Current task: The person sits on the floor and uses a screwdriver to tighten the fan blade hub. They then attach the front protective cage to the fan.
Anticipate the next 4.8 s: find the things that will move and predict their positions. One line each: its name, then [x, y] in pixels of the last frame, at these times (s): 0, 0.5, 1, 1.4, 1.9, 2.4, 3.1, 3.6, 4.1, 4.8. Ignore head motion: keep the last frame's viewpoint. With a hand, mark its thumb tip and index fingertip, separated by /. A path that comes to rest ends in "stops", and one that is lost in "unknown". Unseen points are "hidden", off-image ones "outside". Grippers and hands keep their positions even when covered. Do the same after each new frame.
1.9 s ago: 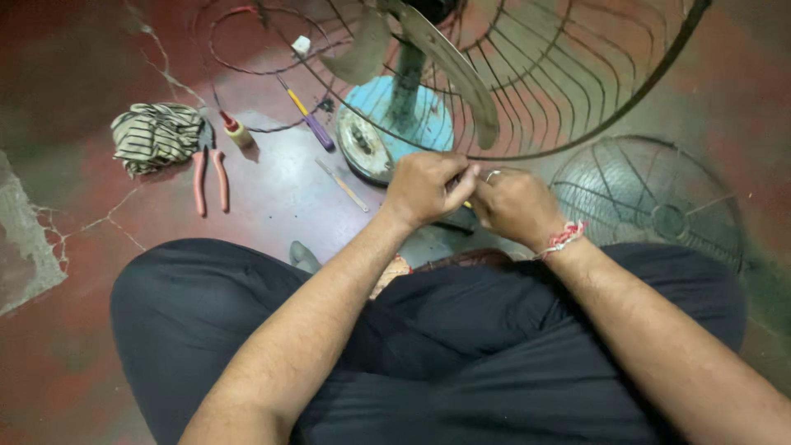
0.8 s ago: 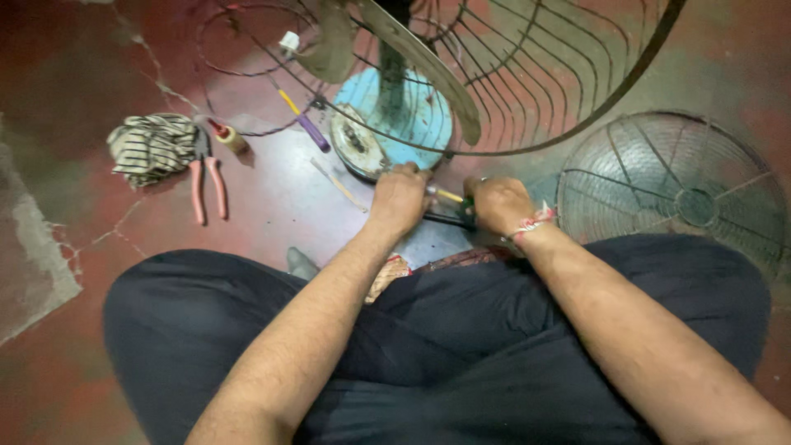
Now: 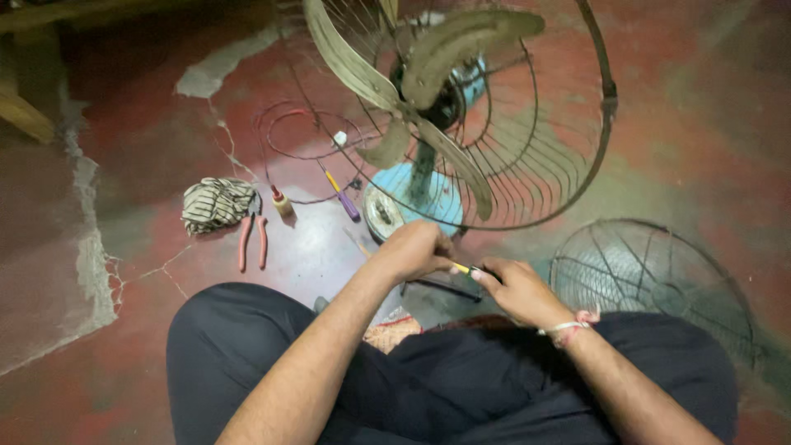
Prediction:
green-handled screwdriver with yellow shaft: [467, 269] [480, 151] [468, 90] [456, 80] [450, 61] [438, 57] [435, 58] [434, 58] [425, 48] [416, 56]
left hand: [455, 269]/[452, 255] [406, 137]/[367, 106] [395, 103]/[390, 109] [396, 103]/[404, 102] [413, 109]/[372, 100] [420, 127]/[359, 53] [417, 128]/[384, 59] [415, 128]/[380, 61] [413, 126]/[379, 61] [411, 122]/[381, 63]
right hand: [473, 270]/[478, 266] [492, 178]/[508, 151] [490, 106]/[500, 85] [479, 73]/[482, 59] [473, 55]/[497, 42] [464, 42]/[468, 32] [470, 36]/[468, 24] [466, 47]/[480, 33] [451, 23]/[467, 17] [444, 36]/[472, 24]

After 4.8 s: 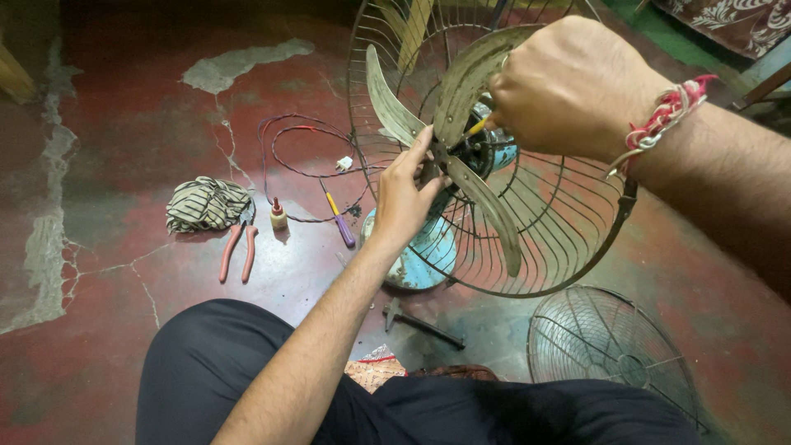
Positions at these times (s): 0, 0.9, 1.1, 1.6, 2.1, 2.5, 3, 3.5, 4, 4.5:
left hand: [446, 178]/[433, 119] [448, 183]/[392, 129] [448, 182]/[397, 140] [447, 179]/[431, 152] [442, 180]/[434, 155] stops
right hand: [513, 114]/[543, 110] [519, 102]/[516, 93] [516, 103]/[526, 95] [525, 111]/[532, 106] [525, 121]/[536, 117] [531, 116]/[537, 114] [533, 121]/[546, 122] [523, 114]/[533, 112] [536, 123]/[543, 117] [516, 133]/[550, 121]

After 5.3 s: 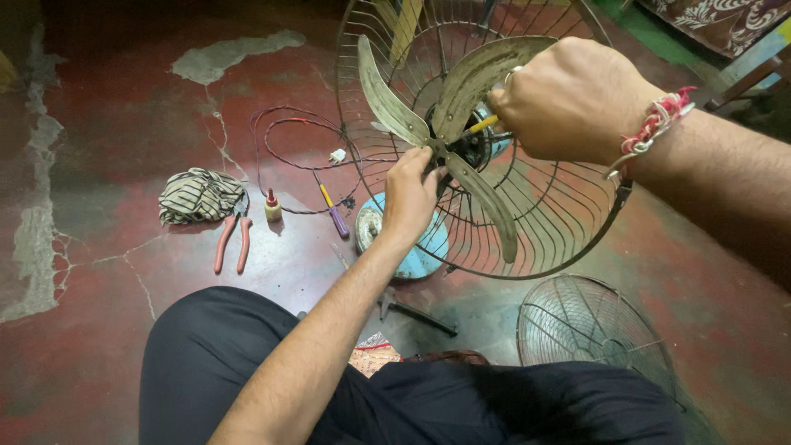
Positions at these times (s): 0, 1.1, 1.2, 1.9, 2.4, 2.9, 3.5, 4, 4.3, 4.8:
green-handled screwdriver with yellow shaft: [488, 122] [497, 127] [506, 127] [494, 136] [557, 152] [683, 192] [688, 180] [658, 250] [567, 284] [469, 301]
four-blade metal fan propeller: [439, 148] [438, 150] [440, 150] [439, 153] [437, 147] [452, 164] [482, 184] [489, 186] [481, 182] [481, 182]
left hand: [438, 169]/[432, 148] [434, 173]/[432, 153] [435, 174]/[432, 153] [437, 172]/[432, 151] [435, 172]/[428, 147] [444, 186]/[440, 165] [448, 192]/[446, 166] [429, 201]/[429, 172] [430, 229]/[423, 216] [428, 249]/[414, 244]
right hand: [521, 109]/[528, 104] [530, 122]/[543, 121] [528, 124]/[540, 121] [526, 131]/[542, 130] [520, 131]/[533, 128] [572, 151]/[585, 151] [599, 161]/[614, 157] [577, 222]/[584, 214] [521, 268]/[532, 257] [459, 309]/[462, 301]

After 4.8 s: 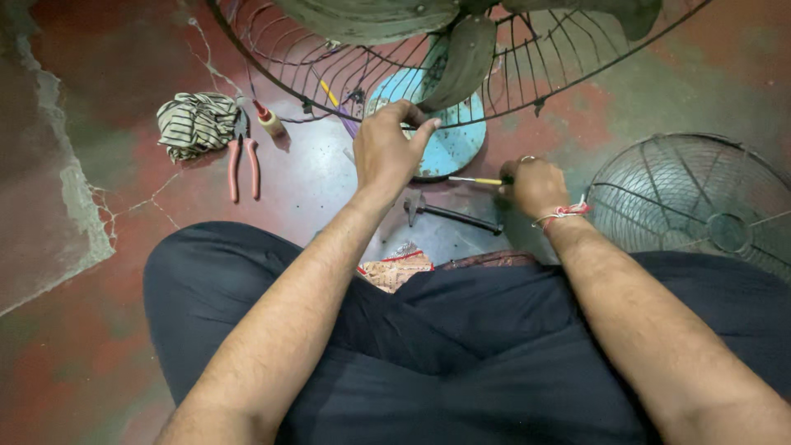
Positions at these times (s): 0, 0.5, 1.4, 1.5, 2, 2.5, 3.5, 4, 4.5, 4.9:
green-handled screwdriver with yellow shaft: [494, 182] [490, 189] [503, 218] [506, 223] stops
four-blade metal fan propeller: [476, 6] [476, 6] outside [483, 2] outside [489, 0] outside stops
left hand: [438, 124]/[420, 122] [422, 116]/[412, 102] [345, 88]/[331, 94] [344, 93]/[332, 94] [369, 99]/[325, 56] [339, 85]/[253, 58] [323, 73]/[235, 24] [318, 72]/[241, 24] [315, 71]/[241, 24] [324, 73]/[248, 22]
right hand: [502, 190]/[505, 181] [496, 186]/[496, 178] [446, 164]/[452, 151] [453, 152]/[461, 142] [516, 74]/[530, 11] [516, 72]/[526, 51] [502, 85]/[515, 43] [490, 78]/outside [488, 84]/outside [490, 81]/[513, 9]

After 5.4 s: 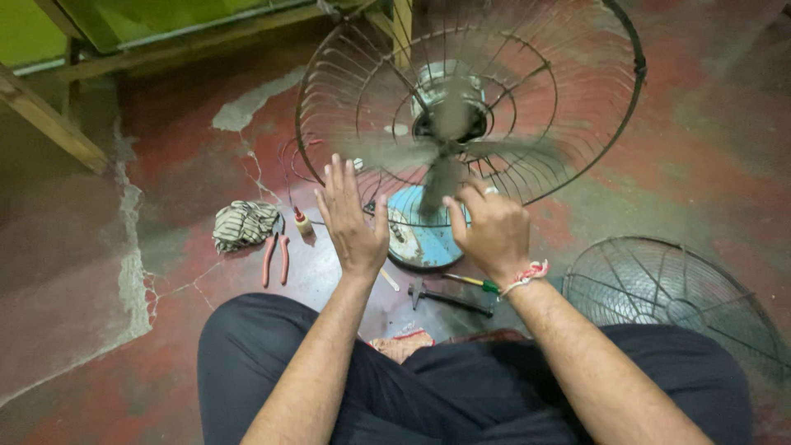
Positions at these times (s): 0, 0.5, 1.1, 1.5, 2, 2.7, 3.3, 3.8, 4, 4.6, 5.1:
left hand: [384, 199]/[347, 163] [398, 208]/[354, 168] [420, 217]/[403, 193] [434, 204]/[421, 184] [421, 172]/[408, 143] [408, 179]/[393, 155] [411, 192]/[402, 167] [416, 200]/[406, 166] [418, 202]/[408, 167] [427, 202]/[415, 160] [434, 193]/[420, 141]
right hand: [448, 201]/[458, 199] [487, 194]/[508, 176] [476, 207]/[491, 189] [466, 201]/[478, 167] [471, 184]/[468, 165] [422, 227]/[431, 221] [447, 214]/[452, 178] [452, 208]/[463, 159] [454, 202]/[467, 150] [457, 195]/[471, 147] [456, 201]/[477, 140]

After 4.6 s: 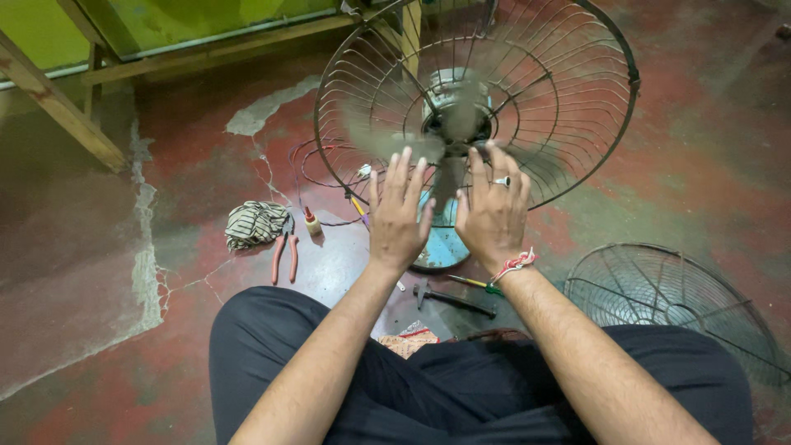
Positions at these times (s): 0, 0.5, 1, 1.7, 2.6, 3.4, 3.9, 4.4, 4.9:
left hand: [432, 201]/[421, 161] [439, 193]/[426, 142] [435, 167]/[422, 123] [426, 173]/[424, 139] [397, 212]/[391, 217] [430, 234]/[429, 230] [429, 234]/[420, 235] [446, 222]/[427, 231] [545, 223]/[540, 216]
right hand: [461, 194]/[475, 147] [461, 201]/[481, 141] [472, 188]/[495, 134] [503, 169]/[512, 132] [506, 236]/[514, 214] [499, 227]/[498, 220] [507, 226]/[510, 219] [525, 227]/[531, 219] [631, 217]/[632, 212]

